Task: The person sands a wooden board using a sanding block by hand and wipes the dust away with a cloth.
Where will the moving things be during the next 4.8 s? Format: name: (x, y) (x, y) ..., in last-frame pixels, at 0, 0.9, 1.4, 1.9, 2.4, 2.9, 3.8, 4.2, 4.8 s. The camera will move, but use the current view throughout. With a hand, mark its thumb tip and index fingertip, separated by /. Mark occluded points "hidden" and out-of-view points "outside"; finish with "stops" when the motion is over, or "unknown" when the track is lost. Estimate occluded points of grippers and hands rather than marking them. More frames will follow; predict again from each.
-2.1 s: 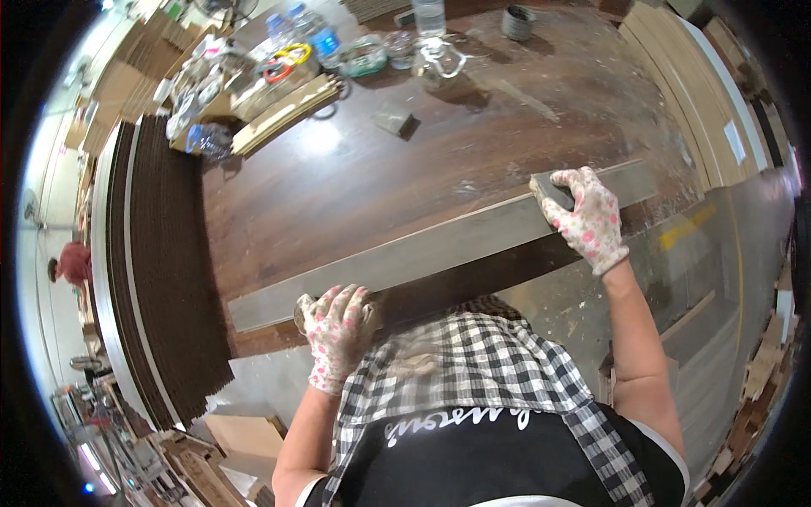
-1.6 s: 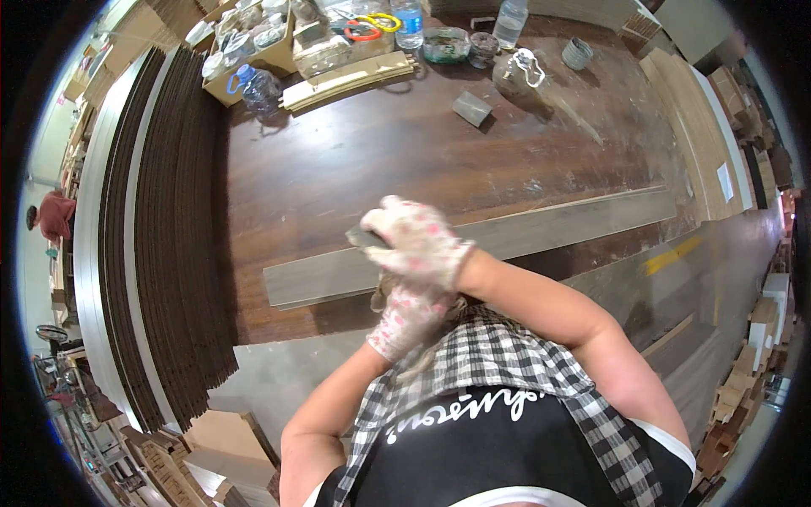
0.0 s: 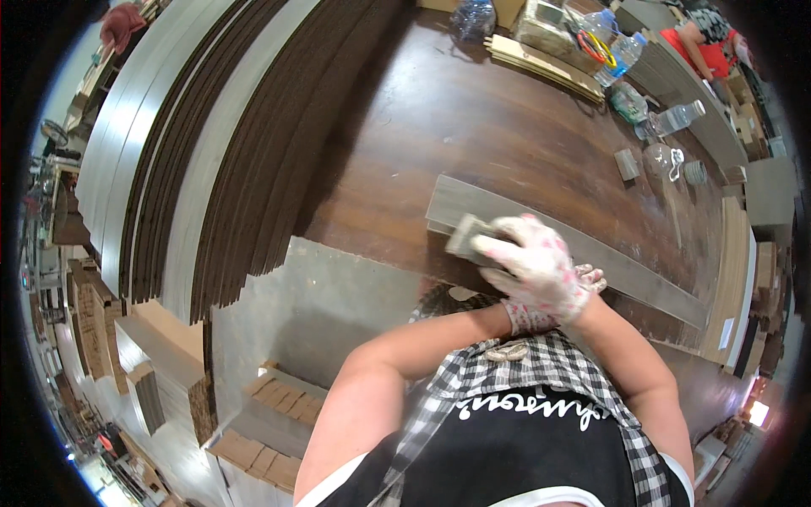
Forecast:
sanding block: (471, 240) (611, 284) (657, 312) (673, 309) (688, 314) (698, 321) (712, 312) (634, 256) (701, 318)
dirty wiping cloth: hidden (485, 209) (519, 227) (543, 239) (618, 278) (618, 286) (618, 292) (587, 273) (599, 295)
left hand: (571, 285)/(597, 278) (472, 195)/(498, 170) (513, 227)/(548, 203) (569, 253)/(589, 233) (619, 280)/(631, 258) (616, 287)/(631, 267) (620, 305)/(630, 296) (592, 317)/(607, 307) (601, 302)/(611, 298)
right hand: (487, 267)/(479, 244) (585, 286)/(600, 264) (642, 298)/(655, 298) (656, 305)/(669, 303) (668, 318)/(687, 311) (685, 323)/(700, 315) (704, 304)/(707, 306) (622, 270)/(626, 253) (697, 326)/(703, 315)

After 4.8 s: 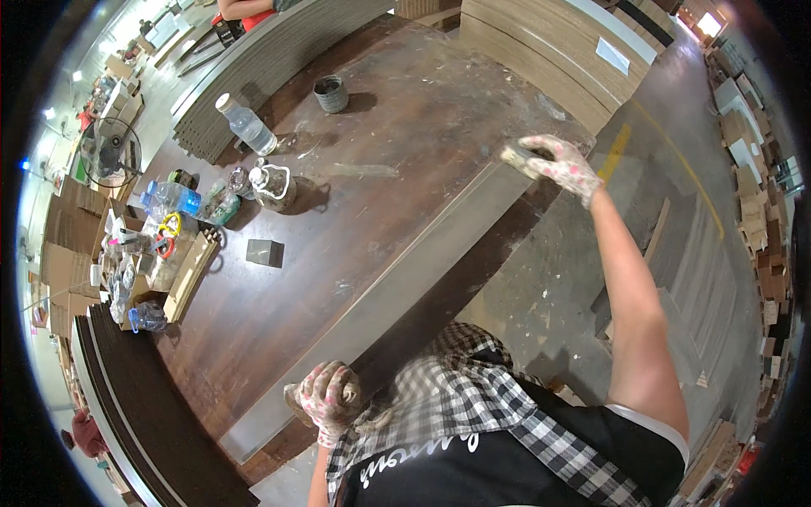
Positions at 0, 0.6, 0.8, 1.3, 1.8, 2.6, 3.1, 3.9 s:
sanding block: (521, 160) (398, 246) (405, 244) (413, 221) (374, 271) (251, 251) stops
dirty wiping cloth: (323, 395) (348, 337) (272, 393) (282, 402) (285, 396) (303, 391) (312, 389) (304, 387)
long grey wooden board: (405, 279) (405, 279) (405, 279) (405, 279) (405, 279) (405, 279) (387, 329) (351, 327)
left hand: (348, 379)/(346, 371) (355, 332)/(340, 313) (270, 379)/(261, 371) (280, 385)/(271, 368) (311, 377)/(284, 356) (317, 377)/(292, 354) (318, 377)/(293, 350) (310, 388)/(284, 367)
right hand: (533, 167)/(527, 144) (421, 241)/(413, 219) (420, 240)/(415, 218) (428, 219)/(425, 197) (392, 267)/(387, 245) (266, 251)/(261, 230) (322, 335)/(302, 311) (331, 346)/(315, 331)

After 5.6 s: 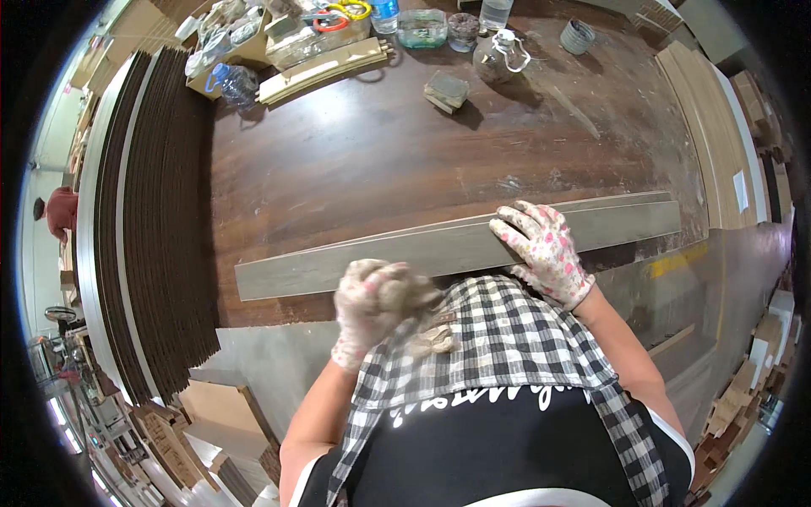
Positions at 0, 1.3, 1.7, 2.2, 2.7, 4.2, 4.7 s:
sanding block: (447, 87) (451, 87) (372, 249) (236, 274) (225, 279) (281, 269) (463, 233)
dirty wiping cloth: (405, 295) (421, 287) (367, 318) (378, 310) (380, 309) (424, 328) (400, 293)
long grey wooden board: (463, 247) (477, 231) stops
left hand: (402, 283)/(401, 266) (428, 292)/(427, 254) (440, 310)/(449, 291) (456, 312)/(462, 290) (457, 323)/(469, 298) (425, 320)/(436, 305) (406, 294)/(395, 247)
right hand: (510, 264)/(498, 231) (456, 101)/(455, 69) (400, 254)/(374, 222) (253, 283)/(243, 255) (237, 288)/(229, 261) (289, 280)/(293, 248) (469, 235)/(482, 210)

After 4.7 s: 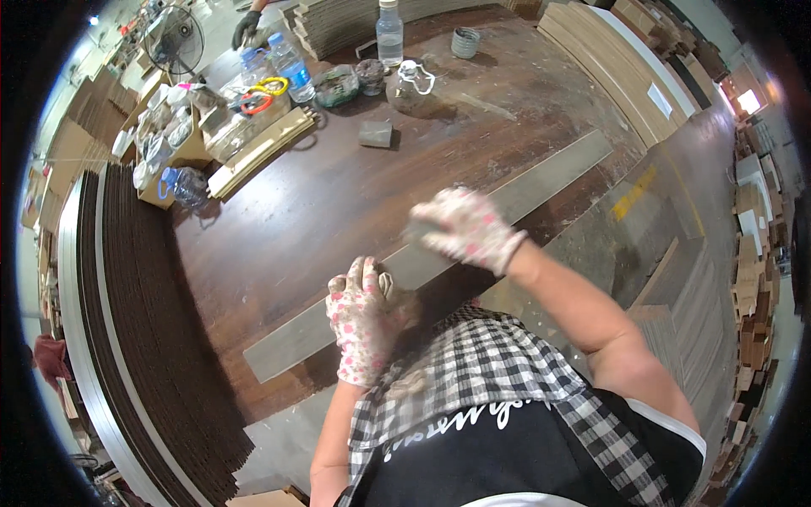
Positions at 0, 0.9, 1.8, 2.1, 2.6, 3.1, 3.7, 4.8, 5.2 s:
sanding block: (422, 229) (514, 175) (357, 270) (529, 163) (549, 190) (548, 195) (469, 269) (323, 351) (277, 379)
dirty wiping cloth: (393, 302) (375, 317) (396, 332) (390, 319) (381, 313) (382, 312) (383, 308) (288, 388) (292, 399)
left hand: (398, 302)/(374, 265) (392, 313)/(354, 273) (397, 325)/(395, 309) (395, 312)/(390, 288) (388, 309)/(366, 268) (397, 306)/(357, 269) (386, 303)/(368, 264) (266, 377)/(253, 356) (277, 390)/(248, 348)
right hand: (427, 232)/(429, 211) (516, 177)/(515, 156) (368, 280)/(370, 255) (525, 169)/(526, 151) (550, 197)/(558, 168) (544, 210)/(551, 188) (482, 277)/(482, 253) (346, 361)/(334, 336) (300, 383)/(276, 371)

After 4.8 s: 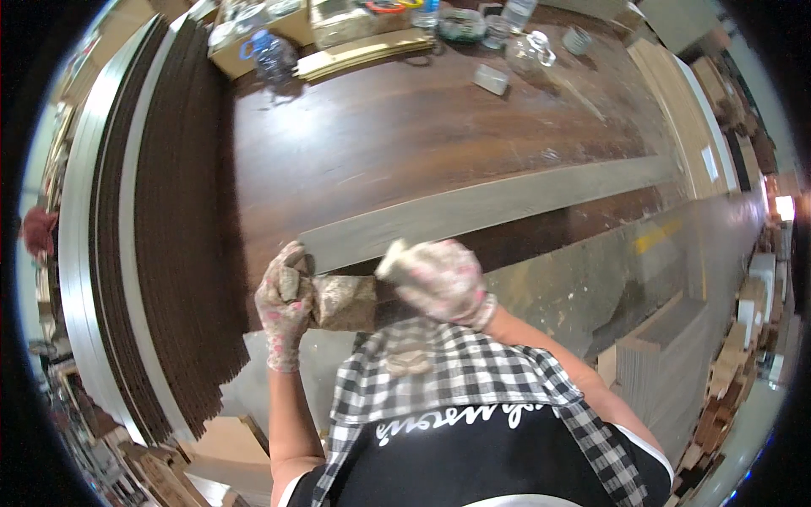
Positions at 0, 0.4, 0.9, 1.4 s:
sanding block: (394, 261) (324, 282) (306, 281) (548, 222)
dirty wiping cloth: (327, 298) (326, 312) (335, 319) (376, 317)
left hand: (303, 280)/(297, 250) (311, 298)/(292, 240) (311, 305)/(287, 277) (365, 318)/(358, 291)
right hand: (413, 279)/(416, 247) (349, 294)/(329, 271) (322, 298)/(300, 277) (532, 224)/(543, 204)

